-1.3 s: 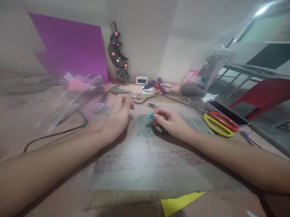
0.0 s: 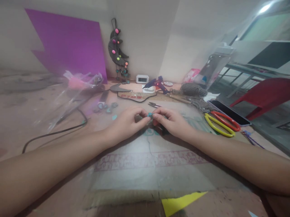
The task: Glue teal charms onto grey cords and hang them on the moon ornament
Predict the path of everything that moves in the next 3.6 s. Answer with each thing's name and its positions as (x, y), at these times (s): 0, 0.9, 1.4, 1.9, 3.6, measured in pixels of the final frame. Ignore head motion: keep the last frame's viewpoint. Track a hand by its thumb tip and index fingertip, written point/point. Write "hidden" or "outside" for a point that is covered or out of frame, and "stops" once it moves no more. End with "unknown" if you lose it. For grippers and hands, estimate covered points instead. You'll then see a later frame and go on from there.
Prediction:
right hand: (153, 115)/(155, 122) (152, 118)/(155, 124) (158, 108)/(153, 118) (152, 116)/(155, 121) (154, 112)/(154, 117)

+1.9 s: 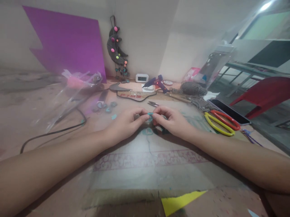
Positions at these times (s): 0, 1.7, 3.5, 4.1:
teal flower charm: (150, 115) (149, 112) (140, 101) (141, 104)
left hand: (150, 116)/(149, 121) (147, 114)/(146, 119) (138, 104)/(138, 107) (139, 106)/(138, 111)
right hand: (152, 115)/(154, 120) (154, 111)/(154, 116) (170, 108)/(170, 109) (164, 104)/(160, 102)

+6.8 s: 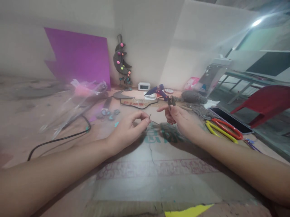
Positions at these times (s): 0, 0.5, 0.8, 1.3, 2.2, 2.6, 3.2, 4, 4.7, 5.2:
teal flower charm: hidden hidden hidden hidden hidden hidden (153, 123) (152, 117) (151, 117) (158, 128)
grey cord piece: (153, 121) (154, 122) (155, 122) (156, 121) (158, 118) (156, 121) (174, 109) hidden hidden hidden
small pink thread snips: (172, 107) (160, 109) stops
left hand: (149, 119)/(148, 124) (150, 121)/(149, 125) (152, 123)/(151, 127) (156, 135)/(154, 127) (156, 132)/(155, 128) (156, 132)/(156, 130) (152, 123)/(150, 128) (150, 118)/(147, 124) (147, 119)/(146, 123) (153, 129)/(153, 133)
right hand: (172, 106)/(158, 112) (164, 109)/(162, 103) (152, 128)/(146, 114) (157, 118)/(156, 121) (159, 115)/(156, 116) (158, 117)/(156, 121) (176, 91)/(173, 94) (156, 117)/(152, 119) (155, 120)/(157, 125) (162, 113)/(156, 113)

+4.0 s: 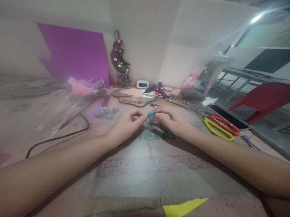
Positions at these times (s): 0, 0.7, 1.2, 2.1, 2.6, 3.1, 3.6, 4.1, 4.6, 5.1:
teal flower charm: (150, 115) (149, 114) (156, 126) (152, 119) (150, 120) (147, 118) (149, 119) (148, 117) (147, 115) (143, 111)
grey cord piece: hidden hidden hidden (171, 123) (171, 120) (164, 118) hidden hidden hidden (165, 115)
left hand: (148, 115)/(145, 121) (146, 116)/(145, 121) (151, 127)/(151, 130) (147, 121)/(146, 125) (146, 122)/(145, 126) (143, 118)/(143, 122) (143, 119)/(143, 123) (143, 117)/(143, 121) (143, 116)/(142, 120) (141, 112)/(140, 117)
right hand: (154, 115)/(151, 117) (154, 118)/(155, 122) (160, 111)/(155, 110) unknown

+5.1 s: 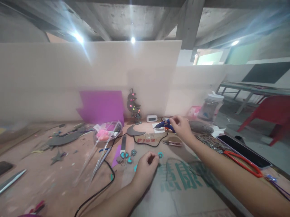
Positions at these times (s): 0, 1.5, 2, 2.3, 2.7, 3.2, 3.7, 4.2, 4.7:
grey cord piece: (180, 160) (166, 168) stops
grey moon ornament with colored beads: (133, 104) hidden (141, 106) (141, 105) (141, 104) (134, 106) stops

